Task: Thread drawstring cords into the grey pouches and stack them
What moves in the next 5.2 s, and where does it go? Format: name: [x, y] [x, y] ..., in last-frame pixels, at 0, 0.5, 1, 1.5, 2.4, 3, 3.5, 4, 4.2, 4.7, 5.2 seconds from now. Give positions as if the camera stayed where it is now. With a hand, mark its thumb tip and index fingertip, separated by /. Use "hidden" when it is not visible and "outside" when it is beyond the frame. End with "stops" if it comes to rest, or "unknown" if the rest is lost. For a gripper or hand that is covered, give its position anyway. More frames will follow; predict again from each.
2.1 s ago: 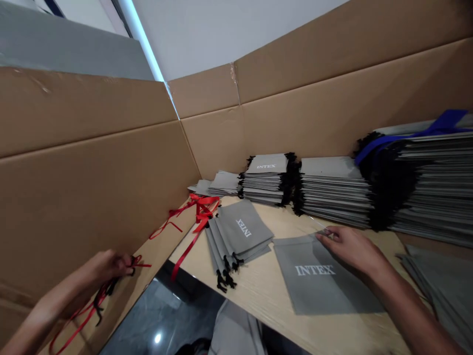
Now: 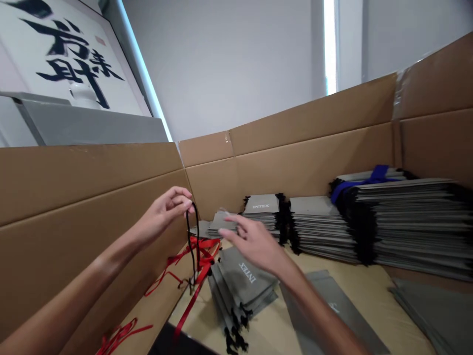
black drawstring cord: [198, 247] [236, 277] [277, 248] [254, 260] [286, 283] [287, 290] stops
black drawstring cord: [191, 248] [180, 271] [151, 275] [157, 282] stops
thin metal threading needle: [284, 230] [241, 196] [262, 163] [264, 182] [300, 234] [299, 243] [298, 248] [299, 254] [296, 253] [296, 254] [297, 249]
left hand: [191, 203]/[190, 199] [145, 190]/[141, 188] [151, 211]/[153, 212] [254, 197]/[256, 189] [298, 246]/[297, 246] [294, 244]/[289, 244] [294, 245]/[290, 245] [293, 244]/[291, 244] [288, 240]/[287, 240] [293, 246]/[288, 245] [294, 246]/[285, 242]
right hand: [223, 231]/[223, 223] [235, 207]/[235, 214] [248, 175]/[251, 185] [249, 195]/[247, 204] [297, 243]/[296, 250] [303, 245]/[301, 255] [301, 249]/[299, 260] [300, 254]/[297, 262] [299, 255]/[297, 263] [296, 253]/[295, 262] [290, 249]/[288, 245]

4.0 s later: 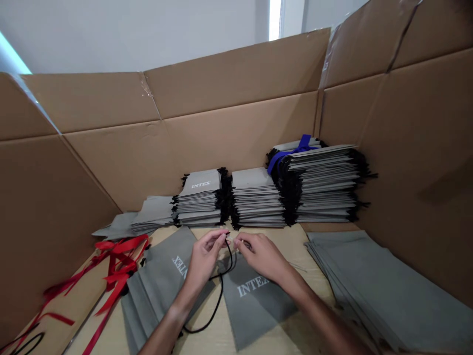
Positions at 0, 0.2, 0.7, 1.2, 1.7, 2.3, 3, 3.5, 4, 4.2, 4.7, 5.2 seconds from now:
grey INTEX pouch: [255, 298] [255, 298] [255, 298] [255, 298] [255, 298] [250, 282] [187, 293] [195, 300] [203, 295] stops
black drawstring cord: [220, 298] [220, 296] [220, 296] [222, 297] [284, 264] [297, 292] [294, 312] [282, 316] [293, 314] stops
thin metal threading needle: [235, 240] [233, 238] [232, 240] [232, 237] [312, 175] [272, 247] [243, 248] [219, 289] [236, 256] [235, 257] [235, 258] [239, 256]
left hand: [228, 234]/[228, 231] [223, 230]/[223, 227] [228, 235]/[225, 231] [229, 236]/[220, 231] [249, 240]/[244, 240] [255, 235]/[247, 228] [215, 255]/[214, 257] [224, 260]/[225, 263] [227, 254]/[227, 260] stops
right hand: [236, 240]/[234, 249] [235, 241]/[234, 249] [232, 240]/[231, 249] [224, 242]/[223, 235] [311, 186]/[304, 178] [277, 247]/[269, 247] [244, 249]/[237, 249] [222, 292]/[215, 288] [243, 257]/[237, 256] [240, 258]/[236, 258] [238, 260]/[234, 260] [242, 258]/[231, 258]

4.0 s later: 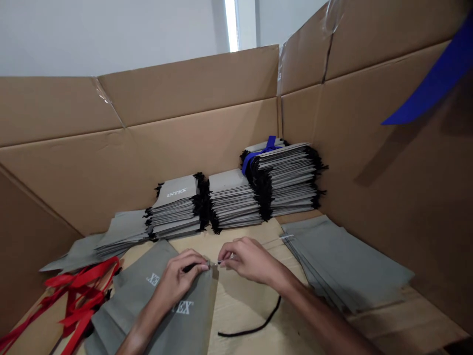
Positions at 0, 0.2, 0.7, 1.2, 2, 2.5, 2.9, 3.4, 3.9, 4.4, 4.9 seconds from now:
grey INTEX pouch: [185, 314] [186, 315] [187, 315] [188, 315] [193, 313] [190, 313] [192, 313] [195, 322] [199, 324] [217, 297] [210, 298]
black drawstring cord: [275, 310] [275, 309] [275, 309] [275, 308] [273, 312] [272, 311] [272, 304] [272, 308] [270, 312] [269, 292] [270, 298]
left hand: [208, 263]/[209, 270] [207, 264]/[210, 271] [208, 266]/[211, 271] [210, 265]/[211, 270] [212, 265]/[215, 270] [210, 264]/[212, 270] [211, 269]/[217, 270] [207, 268]/[210, 276] [211, 269]/[220, 266] [185, 255]/[187, 257] [181, 248]/[181, 252]
right hand: [225, 263]/[219, 264] [222, 265]/[217, 266] [220, 267]/[216, 268] [224, 265]/[213, 266] [222, 265]/[212, 270] [219, 265]/[214, 264] [223, 262]/[223, 270] [214, 268]/[222, 267] [216, 265]/[213, 270] [232, 247]/[240, 254] [224, 248]/[240, 257]

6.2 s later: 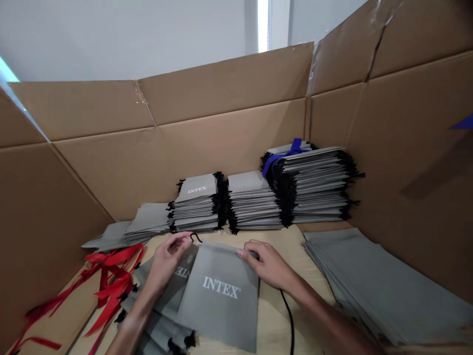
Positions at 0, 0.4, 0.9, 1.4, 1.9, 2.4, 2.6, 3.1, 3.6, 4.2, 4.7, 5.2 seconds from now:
grey INTEX pouch: [221, 292] [220, 290] [218, 289] [223, 293] [229, 255] [222, 263] [224, 267] [231, 268] [230, 259] [229, 281] [222, 278] [223, 279]
black drawstring cord: [287, 306] [285, 304] [284, 304] [287, 307] [283, 307] [281, 309] [282, 308] [286, 299] [285, 294] [283, 289] stops
black drawstring cord: hidden hidden hidden hidden outside outside outside outside [197, 258] [139, 291] stops
left hand: [193, 240]/[191, 235] [197, 244]/[195, 238] [194, 241]/[193, 237] [197, 243]/[194, 243] [41, 249]/[55, 251] outside outside outside [202, 238]/[206, 238] stops
right hand: [238, 250]/[249, 263] [237, 248]/[245, 263] [237, 249]/[242, 261] [239, 252]/[241, 260] [251, 238]/[247, 237] [246, 247]/[245, 248] [246, 249]/[245, 251] [250, 244]/[251, 249] [250, 241]/[251, 247] [244, 248]/[247, 258] [240, 248]/[244, 258] [239, 249]/[243, 259]

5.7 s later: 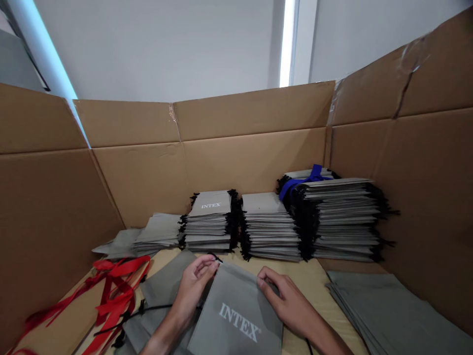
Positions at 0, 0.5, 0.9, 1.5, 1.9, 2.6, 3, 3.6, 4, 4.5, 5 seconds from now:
grey INTEX pouch: [239, 316] [239, 315] [237, 314] [241, 312] [238, 312] [237, 316] [230, 314] [221, 309] [224, 306] [219, 299] [217, 299]
black drawstring cord: [308, 345] [312, 351] [309, 352] [312, 341] [311, 340] [311, 345] [315, 340] [310, 325] [297, 305] [284, 305] [283, 303]
thin metal threading needle: hidden hidden hidden hidden hidden hidden hidden hidden [275, 261] [295, 252] [335, 253]
left hand: [219, 262]/[215, 260] [218, 261]/[217, 260] [213, 258]/[212, 259] [218, 262]/[216, 261] [214, 260]/[215, 258] [223, 266]/[220, 265] [217, 263]/[214, 264] [209, 260]/[205, 261] [207, 257]/[205, 255] [200, 255]/[200, 252] [200, 255]/[200, 252]
right hand: [257, 277]/[260, 290] [259, 280]/[258, 288] [257, 280]/[254, 288] [260, 275]/[261, 282] [262, 273]/[261, 285] [260, 276]/[262, 287] [268, 268]/[272, 287] [273, 269]/[274, 283] [279, 265]/[279, 278] [306, 255]/[310, 268] [340, 252]/[352, 265]

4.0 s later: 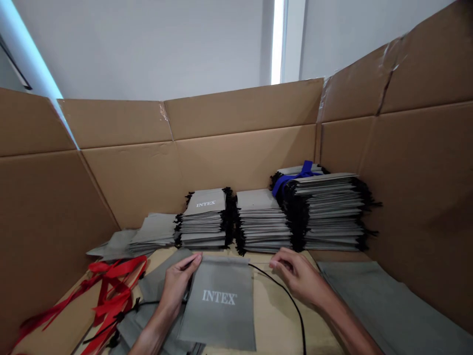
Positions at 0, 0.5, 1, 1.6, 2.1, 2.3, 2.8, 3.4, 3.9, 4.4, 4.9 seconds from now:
grey INTEX pouch: [220, 300] [215, 293] [213, 293] [216, 299] [214, 301] [213, 296] [216, 301] [222, 304] [214, 262] [185, 295] [188, 282]
black drawstring cord: [288, 294] [277, 295] [276, 293] [283, 303] [299, 332] [287, 315] [294, 315] [310, 354] [214, 340] [245, 289] [257, 320]
thin metal threading needle: [268, 254] [286, 246] [323, 244] [261, 251] [236, 259] [237, 260] [240, 264] [244, 270] [267, 248] [288, 228] [255, 229]
left hand: [202, 254]/[201, 252] [196, 253]/[196, 249] [195, 253]/[196, 250] [199, 253]/[200, 249] [199, 253]/[200, 249] [197, 252]/[198, 248] [200, 253]/[200, 250] [204, 255]/[197, 237] [213, 234]/[196, 219] [202, 267]/[197, 251] [259, 323]/[261, 329]
right hand: [272, 258]/[272, 270] [296, 248]/[301, 259] [328, 243]/[338, 254] [268, 251]/[276, 258] [253, 270]/[246, 266] [255, 265]/[251, 266] [253, 265]/[250, 258] [245, 275]/[243, 278] unknown

